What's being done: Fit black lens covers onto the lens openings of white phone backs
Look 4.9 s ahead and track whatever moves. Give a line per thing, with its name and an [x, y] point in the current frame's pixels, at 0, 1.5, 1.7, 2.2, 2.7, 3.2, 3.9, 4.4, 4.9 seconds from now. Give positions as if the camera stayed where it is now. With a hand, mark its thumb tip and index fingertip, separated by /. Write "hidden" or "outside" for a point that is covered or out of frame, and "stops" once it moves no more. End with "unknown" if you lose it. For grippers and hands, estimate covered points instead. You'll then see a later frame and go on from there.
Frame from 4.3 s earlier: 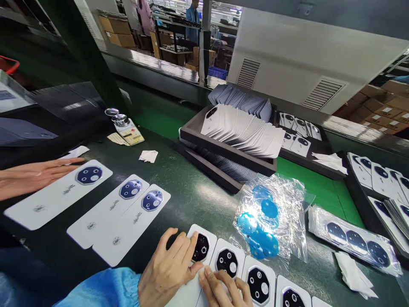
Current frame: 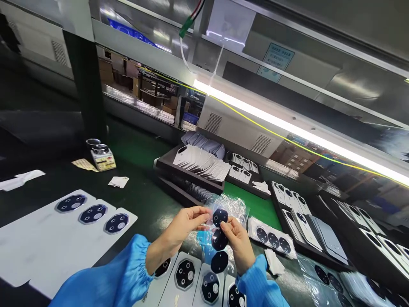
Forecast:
clear plastic sheet of black lens covers: [219, 240] [240, 235] [239, 235] [238, 234] [237, 234] [236, 234] [234, 226] [217, 209] [233, 213]
left hand: [215, 215]/[214, 214] [240, 209]/[246, 207] [238, 207]/[243, 209] [234, 208]/[236, 208] [234, 208]/[237, 209] [230, 209]/[231, 212] [237, 201]/[234, 207] [231, 192]/[229, 196] [241, 183]/[241, 176]
right hand: [221, 220]/[220, 224] [239, 220]/[238, 224] [237, 221]/[236, 225] [238, 221]/[235, 225] [237, 222]/[234, 225] [236, 222]/[233, 226] [247, 206]/[237, 202] [247, 193]/[240, 199] [247, 201]/[237, 195]

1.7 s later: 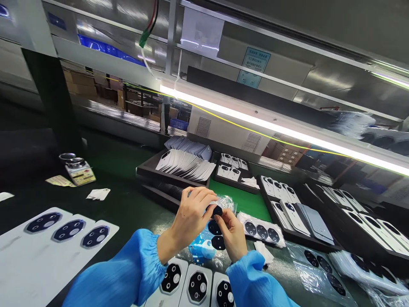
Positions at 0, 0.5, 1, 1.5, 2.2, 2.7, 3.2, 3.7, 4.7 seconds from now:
clear plastic sheet of black lens covers: [216, 228] [216, 226] [215, 227] [215, 227] [208, 219] [193, 205] [209, 207] [220, 217] [222, 219]
black lens cover: hidden hidden hidden hidden hidden hidden [196, 224] [210, 233] [214, 236]
left hand: [213, 201]/[218, 201] [211, 202]/[212, 201] [211, 202]/[213, 203] [209, 204]/[209, 206] [212, 195]/[209, 201] [204, 186]/[203, 190] [216, 177]/[217, 170] [214, 191]/[213, 194] [208, 228]/[213, 245]
right hand: [215, 214]/[215, 218] [216, 215]/[214, 219] [216, 215]/[213, 220] [215, 216]/[213, 220] [221, 198]/[210, 195] [222, 186]/[217, 193] [220, 193]/[215, 190] [229, 204]/[226, 205] [228, 202]/[226, 200]

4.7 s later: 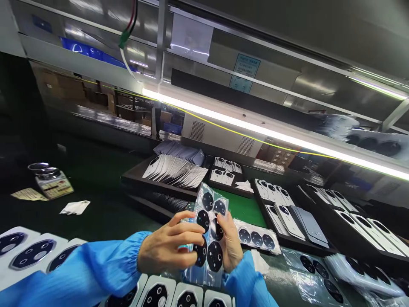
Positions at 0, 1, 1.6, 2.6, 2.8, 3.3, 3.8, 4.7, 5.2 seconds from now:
clear plastic sheet of black lens covers: [210, 230] [208, 236] [206, 237] [205, 238] [205, 238] [205, 237] [206, 242] stops
clear protective film: hidden hidden hidden hidden hidden [206, 238] [208, 242] [210, 263] [216, 281]
left hand: [193, 243]/[199, 262] [199, 209]/[200, 211] [199, 205]/[199, 208] [199, 214]/[196, 210] [198, 214]/[196, 210] [197, 216]/[195, 210] [211, 223]/[212, 220] [209, 226]/[212, 220] [209, 227]/[211, 220]
right hand: [218, 210]/[216, 208] [220, 215]/[222, 207] [199, 206]/[197, 210] [204, 215]/[199, 211] [197, 212]/[195, 218] [210, 233]/[211, 240] [216, 230]/[209, 231] [208, 280]/[212, 289] unknown

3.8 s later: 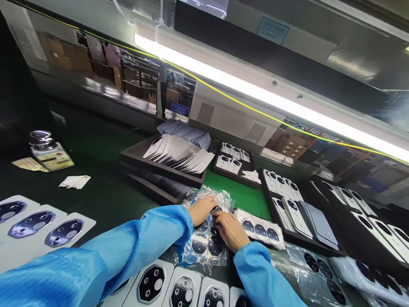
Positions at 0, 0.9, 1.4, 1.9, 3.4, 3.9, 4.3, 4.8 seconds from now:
clear protective film: [210, 230] [211, 252] [217, 278] outside [181, 215] [179, 226] stops
left hand: [215, 212]/[215, 209] [212, 214]/[215, 208] [212, 216]/[215, 208] [215, 217]/[219, 208] [172, 220]/[174, 211] unknown
right hand: [219, 221]/[212, 220] [207, 271]/[211, 280] unknown

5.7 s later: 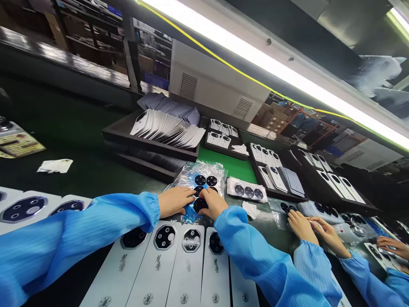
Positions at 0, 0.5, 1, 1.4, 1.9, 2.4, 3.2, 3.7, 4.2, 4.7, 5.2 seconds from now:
black lens cover: [200, 205] [202, 204] [207, 261] [201, 260] [214, 251] [226, 240] [224, 229] [223, 229] [225, 229] stops
white phone back: [156, 269] [156, 269] [156, 269] [156, 269] [162, 278] [182, 272] [189, 257] [188, 257] [189, 259] [188, 258] [187, 255]
left hand: [180, 210]/[193, 201] [180, 212]/[193, 200] [146, 254]/[160, 229] [147, 251]/[164, 229] [167, 254]/[170, 229] [190, 247]/[190, 227] [197, 231]/[197, 219] [197, 231]/[195, 219] [201, 233]/[201, 220] [202, 232]/[202, 219] [201, 230]/[202, 216]
right hand: [200, 213]/[197, 198] [203, 210]/[198, 197] [213, 271]/[208, 242] [199, 268]/[203, 245] [212, 257]/[218, 240] [224, 246]/[230, 230] [221, 236]/[228, 219] [221, 236]/[227, 219] [223, 236]/[230, 220] stops

